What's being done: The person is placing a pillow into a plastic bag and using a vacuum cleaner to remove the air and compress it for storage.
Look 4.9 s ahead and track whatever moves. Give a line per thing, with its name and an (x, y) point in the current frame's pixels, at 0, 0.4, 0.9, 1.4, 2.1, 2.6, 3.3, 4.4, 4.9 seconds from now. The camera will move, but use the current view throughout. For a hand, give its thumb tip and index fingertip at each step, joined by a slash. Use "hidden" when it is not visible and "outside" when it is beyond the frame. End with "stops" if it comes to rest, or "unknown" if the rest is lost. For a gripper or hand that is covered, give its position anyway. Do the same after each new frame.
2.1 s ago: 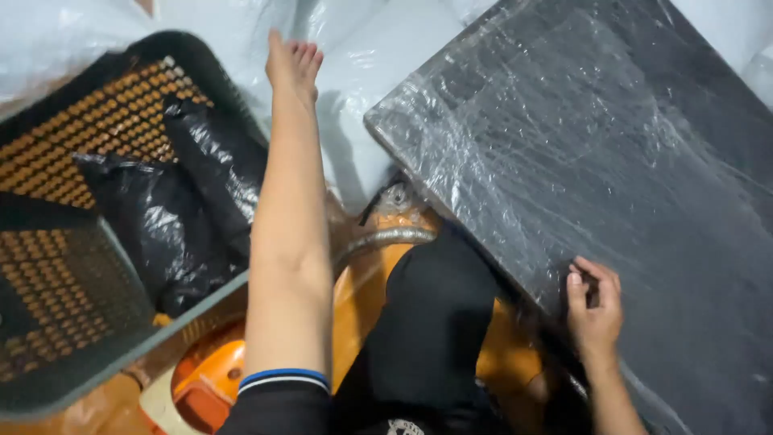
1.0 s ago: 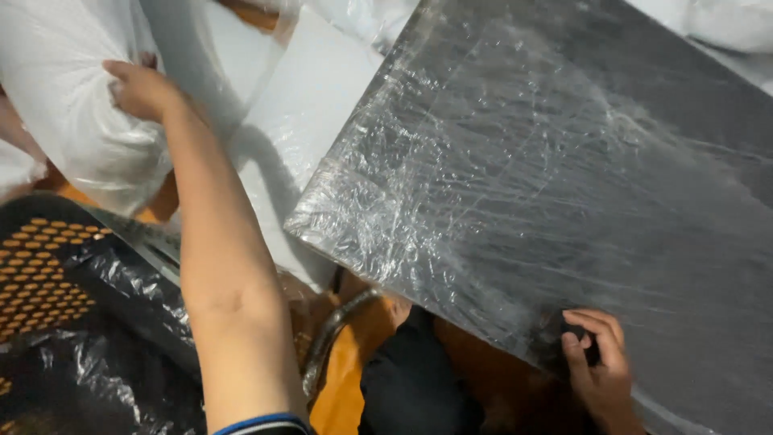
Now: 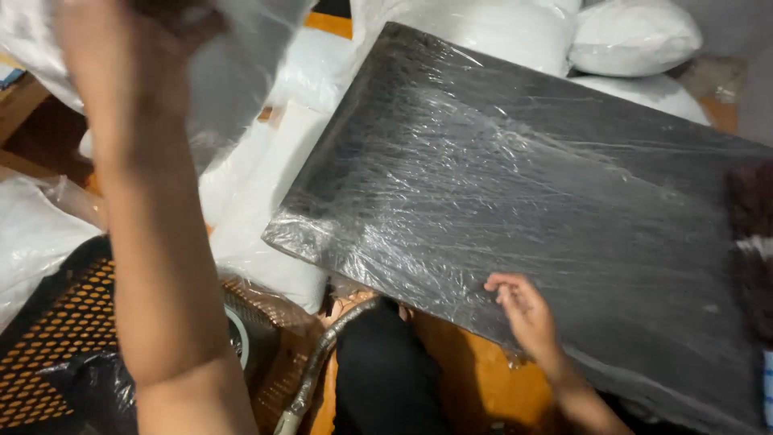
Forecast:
white pillow in clear plastic bag: (205, 79) (580, 270) (629, 239) (573, 239) (634, 256) (633, 256) (623, 240) (618, 256) (613, 240)
feather duster with blue handle: (751, 248) (751, 248) (751, 248) (751, 248) (751, 248) outside (600, 315) (639, 217) (604, 276)
left hand: outside (381, 217)/(384, 213) (521, 113)/(480, 120) (510, 134)/(484, 141) (592, 217)/(513, 167) (553, 212)/(517, 188) (513, 193)/(504, 189) (519, 196)/(508, 186) (516, 193)/(493, 182)
right hand: (503, 293)/(494, 279) (720, 255)/(649, 245) (699, 376)/(670, 373) (738, 341)/(770, 316) (772, 342)/outside (742, 347)/outside (748, 356)/(753, 336) outside (753, 320)/(754, 310)

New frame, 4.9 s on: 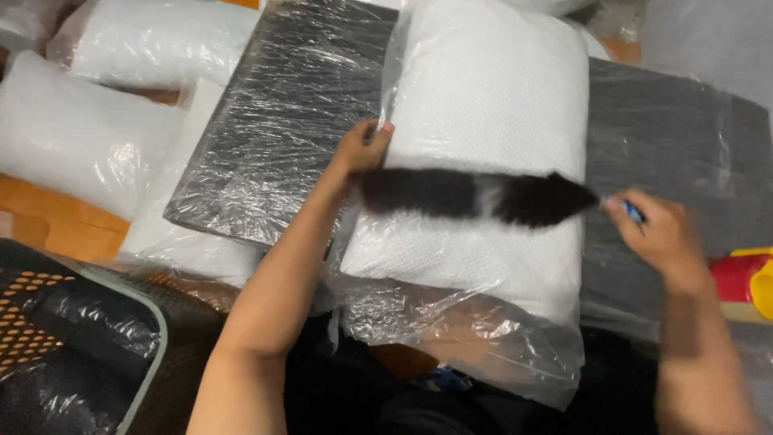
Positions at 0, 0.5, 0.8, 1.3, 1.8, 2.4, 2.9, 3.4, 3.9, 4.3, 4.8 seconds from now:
white pillow in clear plastic bag: (481, 157) (483, 154) (484, 153) (561, 161) (490, 188) (498, 166) (495, 162) (491, 169) (488, 169) (488, 169) (487, 159)
feather duster with blue handle: (495, 198) (654, 142) (664, 151) (664, 151) (664, 151) (656, 141) (681, 121) (581, 120) (630, 84) (672, 87) (666, 85)
left hand: (390, 129)/(379, 126) (391, 117)/(381, 134) (417, 121)/(386, 136) (444, 144)/(431, 149) (363, 79)/(380, 113) (431, 179)/(411, 163) (410, 179)/(395, 165) (401, 174)/(395, 164) (360, 107)/(367, 125) (379, 118)/(383, 133) (404, 158)/(390, 147)
right hand: (610, 208)/(613, 200) (640, 201)/(664, 213) (595, 170)/(568, 187) (686, 181)/(653, 154) (566, 181)/(617, 159) (639, 174)/(664, 169) (681, 204)/(697, 206) (675, 191)/(688, 183) (671, 170)/(696, 168) (706, 147)/(721, 175) (692, 166)/(700, 163)

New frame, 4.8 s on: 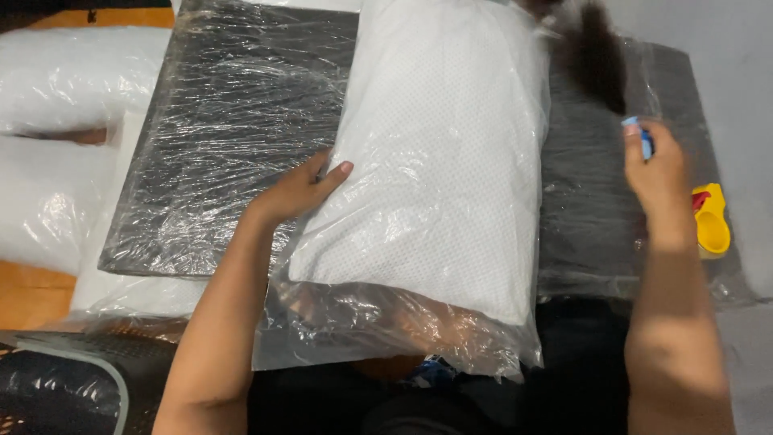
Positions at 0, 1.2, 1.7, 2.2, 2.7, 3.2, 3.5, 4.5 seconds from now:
white pillow in clear plastic bag: (432, 157) (433, 176) (433, 176) (431, 161) (418, 141) (413, 141) (419, 141) (424, 129)
feather duster with blue handle: (594, 58) (489, 121) (566, 82) (603, 121) (603, 121) (607, 116) (598, 85) (444, 272)
left hand: (347, 170)/(336, 158) (226, 115)/(282, 122) (292, 126)/(317, 143) (352, 154)/(334, 151) (348, 131)/(325, 105) (328, 183)/(322, 165) (325, 171)/(314, 180) (269, 119)/(302, 139)
right hand: (633, 133)/(640, 128) (623, 177)/(626, 164) (657, 173)/(666, 172) (579, 169)/(563, 191) (528, 142)/(510, 147) (614, 192)/(630, 207) (615, 154)/(622, 156) (550, 245)/(566, 238)

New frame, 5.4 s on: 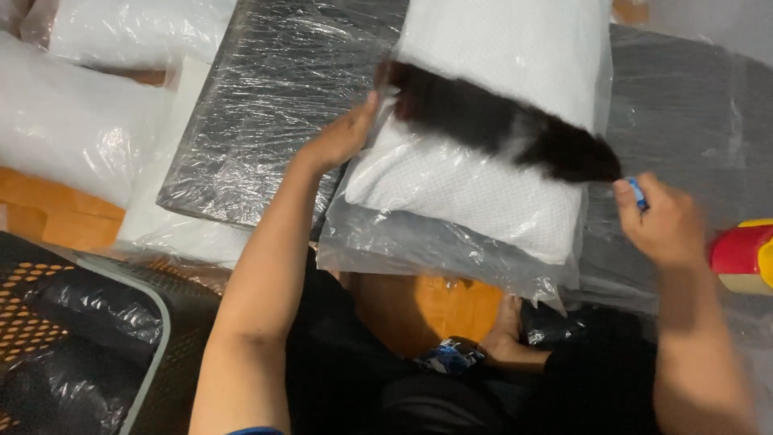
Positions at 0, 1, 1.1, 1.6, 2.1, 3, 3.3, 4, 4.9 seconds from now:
white pillow in clear plastic bag: (486, 121) (484, 114) (485, 114) (496, 107) (461, 111) (458, 114) (459, 116) (456, 123) (448, 116)
feather duster with blue handle: (513, 130) (677, 125) (677, 125) (677, 125) (677, 125) (551, 55) (653, 81) (568, 6) (477, 259)
left hand: (370, 97)/(376, 103) (394, 92)/(380, 118) (378, 73)/(379, 106) (413, 106)/(413, 105) (504, 161)/(511, 88) (388, 110)/(364, 115) (379, 122)/(365, 116) (384, 132)/(366, 110) (288, 60)/(313, 77)
right hand: (624, 187)/(639, 197) (601, 134)/(596, 140) (560, 147)/(582, 138) (575, 143)/(602, 129) (561, 162)/(557, 152) (588, 168)/(597, 143) (652, 156)/(665, 143) (606, 57)/(615, 26) (630, 285)/(616, 239)

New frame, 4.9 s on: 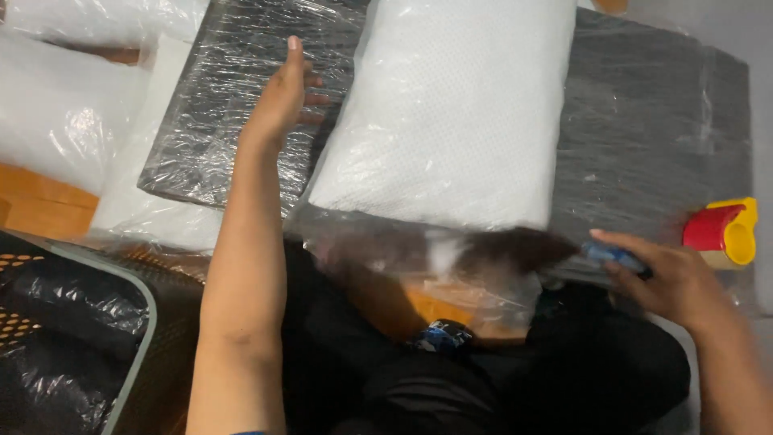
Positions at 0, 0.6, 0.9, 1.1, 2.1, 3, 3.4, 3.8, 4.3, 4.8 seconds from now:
white pillow in clear plastic bag: (449, 109) (443, 114) (448, 118) (447, 120) (464, 110) (425, 116) (446, 110) (436, 118) (440, 120) (439, 124)
feather duster with blue handle: (471, 251) (541, 123) (597, 72) (654, 85) (650, 135) stops
left hand: (292, 43)/(312, 64) (362, 96)/(350, 94) (364, 99)/(352, 103) (349, 83)/(349, 95) (368, 67)/(391, 27) (362, 82)/(316, 83) (393, 91)/(350, 77) (371, 176)/(317, 155) (308, 210)/(300, 188) (419, 275)/(418, 220)
right hand: (615, 276)/(603, 233) (600, 245)/(609, 236) (639, 169)/(655, 179) (657, 170)/(669, 177) (529, 174)/(530, 142) (498, 207)/(498, 189) (540, 186)/(533, 189) (535, 236)/(533, 228) (537, 271)/(532, 250) (534, 264)/(530, 249)

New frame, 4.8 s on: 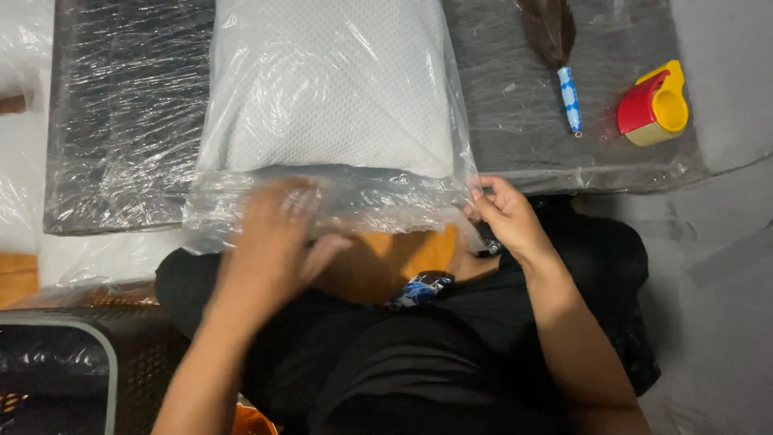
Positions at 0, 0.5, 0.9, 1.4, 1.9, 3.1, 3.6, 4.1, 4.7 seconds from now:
vacuum hose with grey nozzle: hidden hidden hidden hidden hidden (470, 240) (489, 245) (513, 205) (503, 184)
left hand: (348, 243)/(329, 189) (432, 234)/(430, 228) (434, 235)/(433, 232) (439, 239)/(447, 234) (461, 271)/(441, 264) (459, 234)/(438, 234) (456, 209)/(430, 225) (459, 215)/(434, 225) (457, 217)/(449, 228)
right hand: (474, 197)/(468, 184) (461, 220)/(491, 163) (473, 216)/(484, 177) (609, 204)/(596, 207) (498, 224)/(520, 203) (473, 279)/(477, 243) (477, 275)/(491, 257) (479, 230)/(512, 219) (483, 204)/(507, 204)

